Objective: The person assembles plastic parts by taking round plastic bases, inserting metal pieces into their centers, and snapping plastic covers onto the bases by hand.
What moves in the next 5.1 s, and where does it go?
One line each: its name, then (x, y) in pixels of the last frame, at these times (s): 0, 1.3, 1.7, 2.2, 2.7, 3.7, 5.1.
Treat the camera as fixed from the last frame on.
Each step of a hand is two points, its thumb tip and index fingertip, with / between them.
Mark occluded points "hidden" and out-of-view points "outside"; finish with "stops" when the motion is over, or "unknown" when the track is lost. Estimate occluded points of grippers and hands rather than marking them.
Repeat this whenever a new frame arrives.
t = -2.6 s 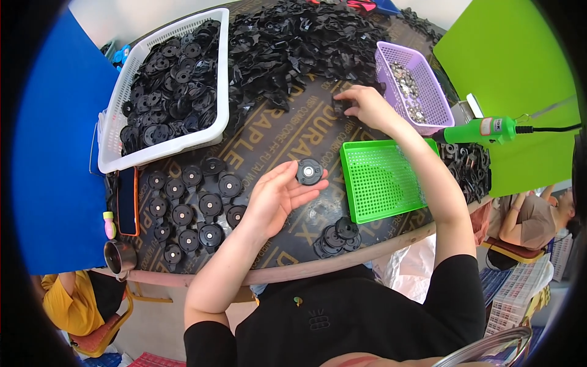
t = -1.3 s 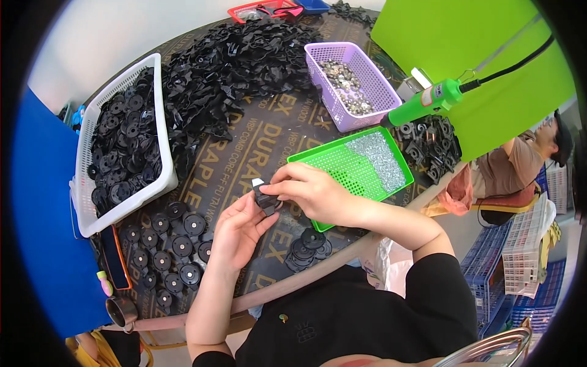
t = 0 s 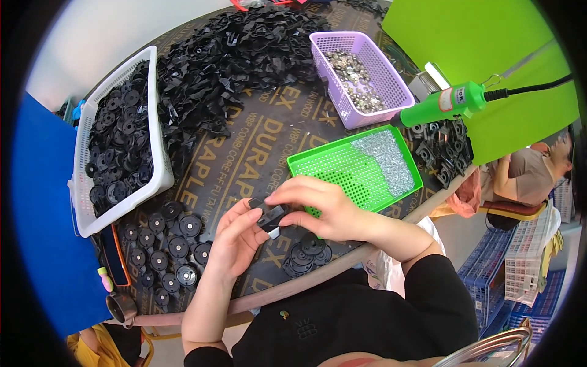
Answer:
round black plastic base: (260, 209) (189, 193) stops
round black plastic base: (313, 244) (313, 244) (313, 244) (313, 244) (313, 244) (279, 224) (228, 199)
small round metal insert: hidden hidden hidden hidden hidden (342, 65) (231, 197)
left hand: (252, 211)/(263, 198) (234, 221)/(234, 207) (306, 254)/(308, 235) (201, 152)/(197, 152) (234, 162)/(237, 158) (284, 221)/(276, 212) (210, 198)/(229, 192)
right hand: (285, 223)/(271, 203) (308, 166)/(305, 153) (357, 83)/(354, 79) (353, 77)/(352, 78) (350, 76)/(347, 77) (330, 73)/(330, 69) (269, 192)/(261, 177)

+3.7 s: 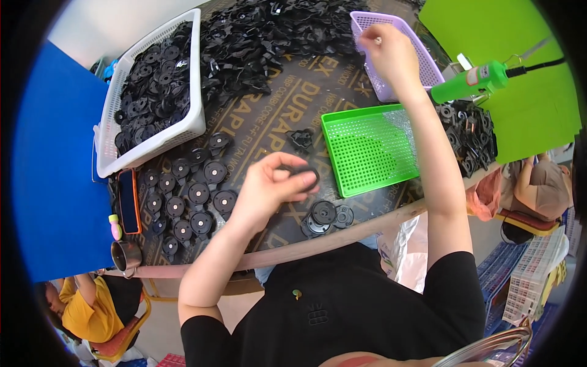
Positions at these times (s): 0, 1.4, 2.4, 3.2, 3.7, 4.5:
round black plastic base: (305, 177) (260, 145) (276, 156) (253, 237) (226, 231) (222, 232)
black plastic cover: (300, 138) (296, 138) (283, 148) hidden hidden hidden
small round metal insert: (378, 40) (262, 145) hidden hidden hidden hidden
round black plastic base: (323, 213) (323, 213) (323, 213) (323, 213) (323, 213) (295, 172)
left hand: (310, 175)/(303, 168) (240, 143)/(260, 141) (259, 150)/(275, 148) (256, 256)/(259, 241) (227, 257)/(229, 241) (281, 168)/(297, 168)
right hand: (366, 45)/(366, 43) (298, 150)/(291, 135) (305, 150)/(286, 134) (407, 55)/(402, 42) (391, 55)/(397, 58) (325, 142)/(320, 132)

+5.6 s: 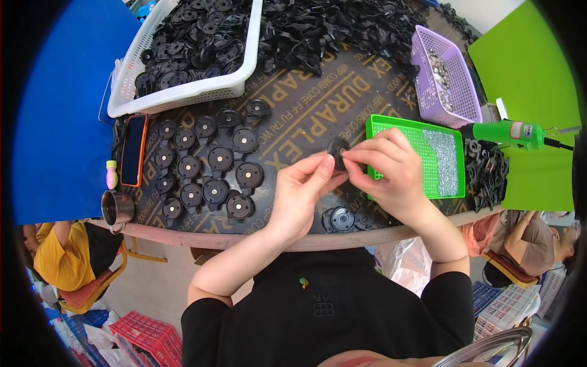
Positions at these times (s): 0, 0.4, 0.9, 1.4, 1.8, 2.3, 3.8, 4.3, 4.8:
round black plastic base: (338, 153) (342, 157) (317, 182) (312, 198) (313, 183) (313, 179) (277, 131) stops
small round metal insert: (342, 152) (345, 154) (317, 182) (313, 198) (313, 183) hidden hidden hidden hidden
black plastic cover: hidden hidden hidden (330, 113) (329, 113) (312, 177) hidden hidden hidden
round black plastic base: (341, 217) (341, 217) (341, 217) (341, 217) (341, 217) (341, 217) (341, 217) (339, 221) (341, 169)
left hand: (328, 160)/(343, 155) (322, 154)/(340, 157) (297, 174)/(314, 178) (293, 185)/(313, 189) (291, 174)/(313, 177) (295, 165)/(319, 165) (313, 197)/(325, 178) (345, 226)/(341, 213) (340, 168)/(334, 159)
right hand: (351, 161)/(350, 154) (365, 152)/(369, 148) (350, 70)/(351, 50) (340, 116)/(320, 106) (339, 120)/(325, 102) (337, 184)/(311, 171) (435, 72)/(437, 76) (431, 69)/(432, 70) (427, 72)/(429, 69)

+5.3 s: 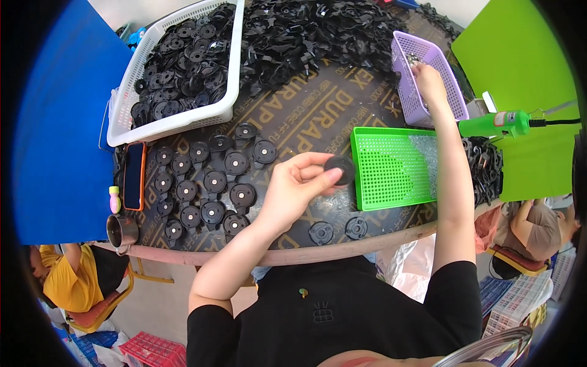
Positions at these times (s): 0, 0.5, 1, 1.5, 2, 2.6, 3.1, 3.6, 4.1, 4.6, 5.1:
round black plastic base: (339, 171) (327, 164) (327, 161) (325, 162) (325, 159) (332, 162) (318, 161) (323, 168) (330, 177) (339, 180) (338, 174)
small round metal insert: hidden (330, 157) (329, 158) (327, 157) (326, 158) (333, 162) (318, 161) (323, 168) (329, 178) (338, 181) (338, 174)
left hand: (336, 174)/(336, 159) (317, 162)/(321, 156) (309, 155)/(317, 156) (310, 158)/(316, 157) (307, 156)/(316, 157) (313, 161)/(323, 158) (303, 152)/(317, 156) (305, 158)/(317, 162) (310, 168)/(325, 171) (324, 171)/(335, 174) (323, 167)/(333, 168)
right hand: (413, 68)/(414, 70) (335, 156)/(336, 151) (331, 158)/(331, 153) (335, 167)/(332, 158) (400, 107)/(402, 100) (343, 164)/(338, 154) (380, 142)/(379, 123) outside (343, 6)/(348, 5) (328, 20)/(337, 13) (333, 56)/(315, 51)

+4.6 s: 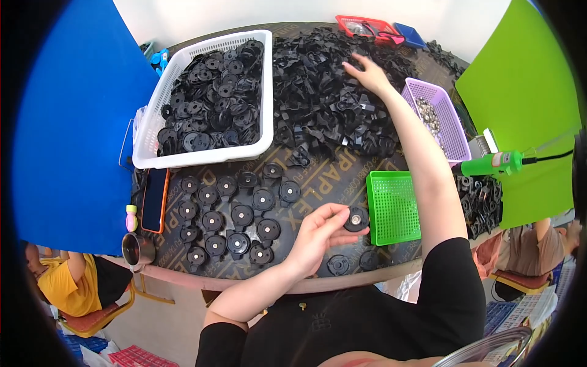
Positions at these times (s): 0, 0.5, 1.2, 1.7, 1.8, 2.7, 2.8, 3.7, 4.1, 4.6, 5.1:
round black plastic base: (355, 218) (354, 213) (344, 209) (352, 225) (332, 231) (290, 215) stops
round black plastic base: (338, 264) (338, 264) (338, 264) (338, 264) (338, 264) (338, 264) (339, 263) (337, 238) (354, 205) stops
left hand: (343, 210)/(352, 213) (342, 207)/(350, 207) (330, 203)/(341, 204) (349, 232)/(350, 217) (333, 241)/(340, 223) (332, 273)/(337, 247) (333, 274)/(336, 252) (340, 246)/(332, 231) (357, 214)/(355, 186) (341, 204)/(350, 195) (338, 203)/(348, 196)
right hand: (344, 64)/(352, 57) (350, 103)/(333, 97) (361, 213)/(357, 204) (407, 158)/(407, 143) (429, 123)/(429, 111) (419, 122)/(417, 121) (419, 122)/(419, 123) (404, 132)/(402, 129) (364, 196)/(361, 192) (361, 205)/(361, 196) (361, 208)/(359, 197)

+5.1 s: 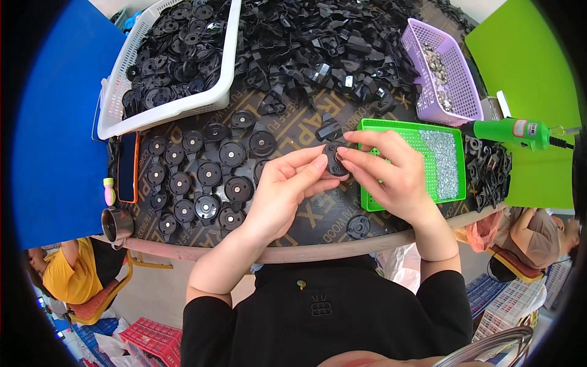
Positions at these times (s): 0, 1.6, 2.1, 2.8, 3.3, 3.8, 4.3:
round black plastic base: (337, 159) (298, 124) (324, 147) (327, 153) (289, 208) (271, 203) (266, 205)
small round metal insert: (339, 156) (297, 123) hidden hidden hidden hidden hidden
black plastic cover: (329, 128) (328, 149) (320, 146) (323, 153) hidden hidden hidden
left hand: (321, 158)/(336, 149) (268, 129)/(289, 118) (302, 145)/(319, 137) (308, 147)/(326, 141) (279, 225)/(284, 212) (269, 231)/(279, 215) (361, 235)/(358, 211)
right hand: (351, 165)/(348, 151) (346, 146)/(328, 133) (354, 151)/(336, 129) (353, 159)/(334, 139) (442, 71)/(440, 56) (433, 78)/(433, 80) (438, 81)/(430, 70)

